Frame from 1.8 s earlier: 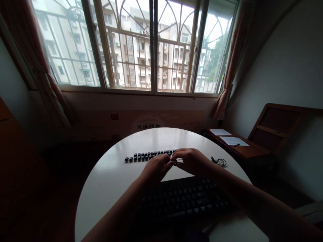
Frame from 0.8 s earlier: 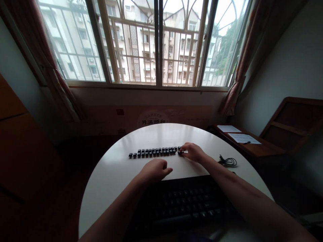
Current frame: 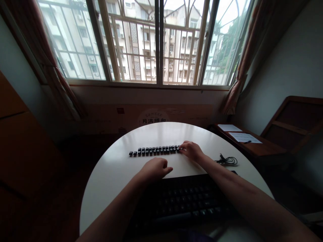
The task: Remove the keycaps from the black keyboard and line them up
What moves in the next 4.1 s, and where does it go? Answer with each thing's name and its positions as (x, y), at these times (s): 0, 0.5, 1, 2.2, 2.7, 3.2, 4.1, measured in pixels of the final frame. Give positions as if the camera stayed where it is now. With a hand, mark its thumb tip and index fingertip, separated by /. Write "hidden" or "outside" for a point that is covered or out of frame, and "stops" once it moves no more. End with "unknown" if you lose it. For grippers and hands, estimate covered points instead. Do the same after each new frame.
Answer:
wire keycap puller: hidden hidden hidden (221, 170) (221, 172) (220, 173) (207, 160)
left hand: (173, 169)/(165, 174) (173, 169)/(165, 174) (172, 175)/(164, 179) (173, 179)/(161, 179) (174, 179)/(162, 179) (174, 178)/(163, 179) (176, 169)/(168, 172)
right hand: (181, 151)/(179, 150) (181, 150)/(179, 149) (189, 128)/(186, 133) (219, 163)/(218, 172) (218, 166)/(218, 176) (214, 170)/(215, 179) (206, 158)/(200, 165)

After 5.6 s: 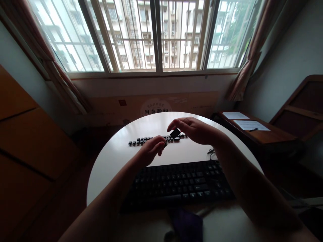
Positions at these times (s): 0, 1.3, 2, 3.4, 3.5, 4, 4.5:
wire keycap puller: (175, 133) hidden hidden (189, 135) stops
right hand: (172, 123)/(169, 134) (170, 128)/(171, 137) (176, 127)/(173, 126) (182, 127)/(179, 128) (183, 127)/(179, 129) (182, 129)/(180, 136) (184, 132)/(182, 138)

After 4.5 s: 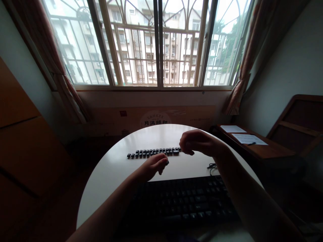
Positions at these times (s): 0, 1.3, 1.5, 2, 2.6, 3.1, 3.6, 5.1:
small black keycap: (167, 163) (166, 161) (169, 163) (180, 147) (183, 154) (182, 152) stops
wire keycap puller: (189, 151) hidden hidden hidden hidden hidden hidden (217, 166)
left hand: (169, 159)/(166, 165) (162, 155)/(169, 164) (157, 150)/(168, 164) (172, 168)/(167, 177) (170, 179)/(166, 182) (170, 180)/(167, 182) (169, 180)/(167, 182) (169, 180)/(164, 180)
right hand: (186, 147)/(184, 152) (170, 168)/(168, 164) (171, 169)/(169, 162) (181, 151)/(180, 147) (185, 158)/(183, 156) (184, 155)/(183, 153) (182, 154)/(182, 152) (214, 163)/(212, 166)

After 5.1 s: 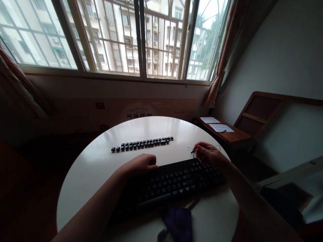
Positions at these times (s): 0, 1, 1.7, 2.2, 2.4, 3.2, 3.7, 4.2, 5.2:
small black keycap: hidden hidden hidden hidden (198, 159) hidden hidden (158, 146) (171, 132)
wire keycap puller: (199, 149) (200, 156) (201, 155) (201, 155) (206, 152) hidden hidden hidden hidden
left hand: (158, 168)/(152, 169) (159, 168)/(153, 169) (160, 167)/(153, 168) (160, 167)/(152, 168) (159, 167)/(152, 168) (161, 156)/(162, 151) (162, 154)/(163, 153) (157, 149)/(154, 152) (162, 159)/(157, 166)
right hand: (197, 147)/(195, 150) (196, 149)/(199, 160) (196, 151)/(198, 160) (196, 151)/(198, 161) (202, 146)/(202, 156) (158, 153)/(155, 158) (157, 150)/(159, 157) (165, 135)/(158, 135) (172, 136)/(170, 135)

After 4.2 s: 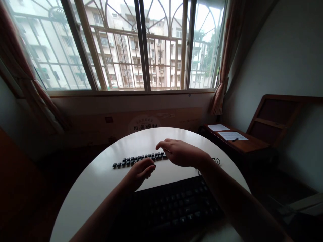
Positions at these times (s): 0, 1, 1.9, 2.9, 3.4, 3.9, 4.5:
small black keycap: (154, 166) (172, 147) (173, 155) stops
left hand: (156, 167)/(154, 170) (162, 178)/(158, 186) (161, 189)/(157, 192) (161, 189)/(156, 192) (159, 189)/(153, 191) (160, 188)/(152, 190) (161, 186)/(153, 189)
right hand: (164, 151)/(157, 151) (174, 150)/(172, 148) (177, 157)/(174, 156) (174, 149)/(173, 150) (207, 113)/(196, 105) (203, 162)/(201, 163) (206, 166)/(206, 171)

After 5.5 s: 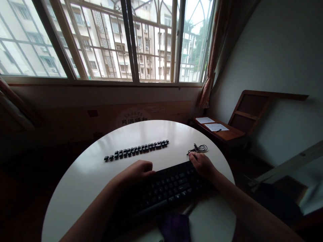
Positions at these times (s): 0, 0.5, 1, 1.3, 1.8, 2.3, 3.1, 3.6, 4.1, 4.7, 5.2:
small black keycap: hidden (192, 160) (177, 157) (167, 156) (150, 155) (147, 149) (154, 140) (170, 145) stops
wire keycap puller: (195, 157) (201, 152) (188, 150) hidden hidden hidden hidden hidden hidden hidden hidden
left hand: (157, 173)/(148, 176) (157, 173)/(148, 176) (157, 168)/(149, 174) (154, 159)/(155, 162) (151, 153)/(149, 160) (148, 151)/(146, 159) (143, 149)/(149, 160) (158, 169)/(150, 175) stops
right hand: (190, 155)/(190, 162) (196, 147)/(196, 155) (180, 147)/(184, 154) (149, 151)/(155, 159) (152, 138)/(156, 148) (150, 149)/(143, 153) (155, 146)/(153, 145) (173, 147)/(170, 146) (171, 148)/(168, 146) (170, 146)/(168, 144) (170, 138)/(170, 138)

